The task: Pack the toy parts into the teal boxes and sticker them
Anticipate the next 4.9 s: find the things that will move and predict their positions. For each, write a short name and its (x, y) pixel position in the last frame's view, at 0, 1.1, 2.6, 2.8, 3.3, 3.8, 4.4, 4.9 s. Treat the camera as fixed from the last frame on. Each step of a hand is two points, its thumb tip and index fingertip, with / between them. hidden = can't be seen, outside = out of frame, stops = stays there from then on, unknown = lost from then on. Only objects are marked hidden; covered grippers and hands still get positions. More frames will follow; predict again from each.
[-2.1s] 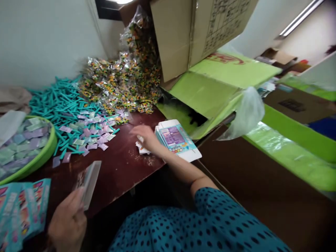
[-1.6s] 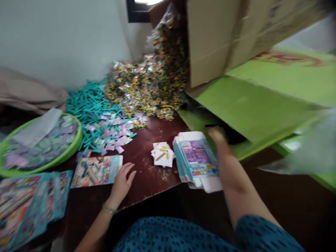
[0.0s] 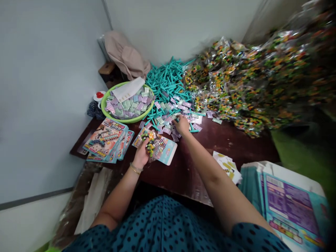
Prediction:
teal toy box: (156, 146) (156, 146) (163, 178) (173, 178) (165, 175) (170, 166) (165, 172) (164, 172)
teal plastic stick: (176, 120) (151, 138) (182, 191) hidden hidden hidden hidden hidden
right hand: (176, 120)/(178, 117) (164, 139)/(163, 136) (198, 187)/(180, 178) (180, 189)/(171, 181) (182, 175)/(176, 161) (179, 161)/(176, 154) (175, 170)/(165, 162) (171, 167)/(164, 160)

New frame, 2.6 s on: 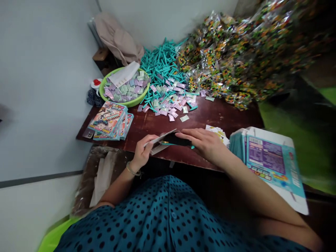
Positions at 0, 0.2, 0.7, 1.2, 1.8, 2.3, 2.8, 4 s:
teal toy box: (160, 140) (168, 138) (162, 139) (166, 132) (162, 137) (161, 136) (162, 139) (107, 122)
black smartphone: (89, 132) (89, 132) (89, 132) (89, 132) (89, 132) (89, 132) (89, 132) (92, 125)
left hand: (152, 141)/(159, 139) (158, 142)/(165, 140) (147, 128)/(153, 131) (155, 128)/(156, 121) (159, 128)/(162, 123) (151, 129)/(159, 122) (157, 143)/(160, 133) (96, 128)/(88, 128)
right hand: (188, 140)/(174, 135) (175, 147)/(167, 143) (174, 130)/(169, 119) (173, 126)/(171, 123) (170, 134)/(161, 128) (167, 132)/(161, 128) (169, 143)/(161, 135) (123, 112)/(129, 104)

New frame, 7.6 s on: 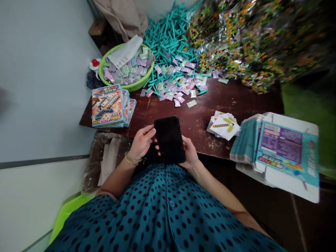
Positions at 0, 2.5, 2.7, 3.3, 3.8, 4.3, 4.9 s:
teal toy box: (108, 106) (105, 106) (105, 104) (105, 97) (101, 93) stops
teal toy box: (287, 152) (287, 152) (287, 152) (287, 152) (287, 152) (294, 149) (250, 150)
black smartphone: (170, 140) hidden hidden (84, 118) stops
stack of packed teal boxes: (122, 113) (118, 117) (119, 114) (119, 109) (119, 105) stops
left hand: (157, 129)/(158, 127) (91, 93)/(110, 101) (90, 92)/(107, 99) (100, 105)/(107, 104) (123, 138)/(126, 139) (185, 136)/(186, 138) (213, 153)/(213, 145)
right hand: (179, 135)/(167, 138) (123, 101)/(130, 98) (131, 110)/(136, 107) (119, 124)/(127, 113) (202, 119)/(212, 111) (252, 143)/(265, 136) (222, 159)/(226, 145)

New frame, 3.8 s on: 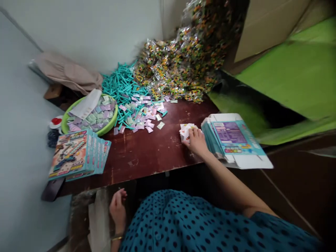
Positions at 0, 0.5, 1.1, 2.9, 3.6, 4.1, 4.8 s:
teal toy box: (235, 137) (245, 139) (223, 155) (170, 182) (162, 191) (157, 189) (137, 164)
small pale green packet: (161, 125) (161, 125) (161, 125) (161, 125) (161, 125) (161, 125) (165, 147)
left hand: (111, 192)/(116, 190) (171, 162)/(173, 162) (198, 170)/(195, 160) (154, 162)/(154, 157) (145, 168)/(149, 172) (134, 165)/(140, 169) (154, 175)/(155, 166)
right hand: (177, 139)/(181, 129) (220, 144)/(224, 135) (209, 170)/(204, 155) (160, 155)/(157, 153) (167, 165)/(162, 159) (167, 182)/(168, 155) (165, 162)/(164, 147)

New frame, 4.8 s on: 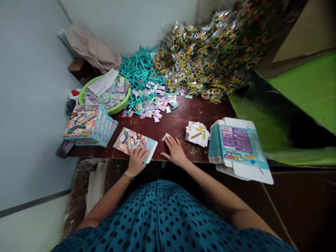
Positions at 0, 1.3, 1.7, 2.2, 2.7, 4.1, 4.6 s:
teal toy box: (135, 144) (136, 141) (136, 143) (136, 140) (123, 139) (128, 137) (129, 129)
white dragonfly picture card: (198, 134) (199, 133) (198, 131) (189, 133) (129, 140) hidden hidden
left hand: (149, 159)/(152, 151) (134, 150)/(139, 144) (138, 153)/(142, 147) (132, 146)/(136, 142) (121, 146)/(125, 141) (132, 145)/(135, 139) (155, 139)/(155, 131)
right hand: (162, 150)/(164, 137) (194, 144)/(192, 140) (196, 141)/(192, 136) (194, 137)/(190, 133) (131, 152)/(126, 149) (157, 120)/(156, 116) (175, 104)/(175, 101)

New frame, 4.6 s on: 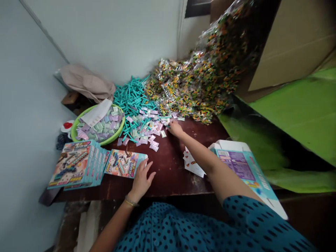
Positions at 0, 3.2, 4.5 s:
left hand: (153, 171)/(153, 162) (155, 150)/(158, 147) (152, 154)/(152, 153)
right hand: (169, 128)/(169, 125) (265, 135)/(268, 134) (160, 161)/(160, 155)

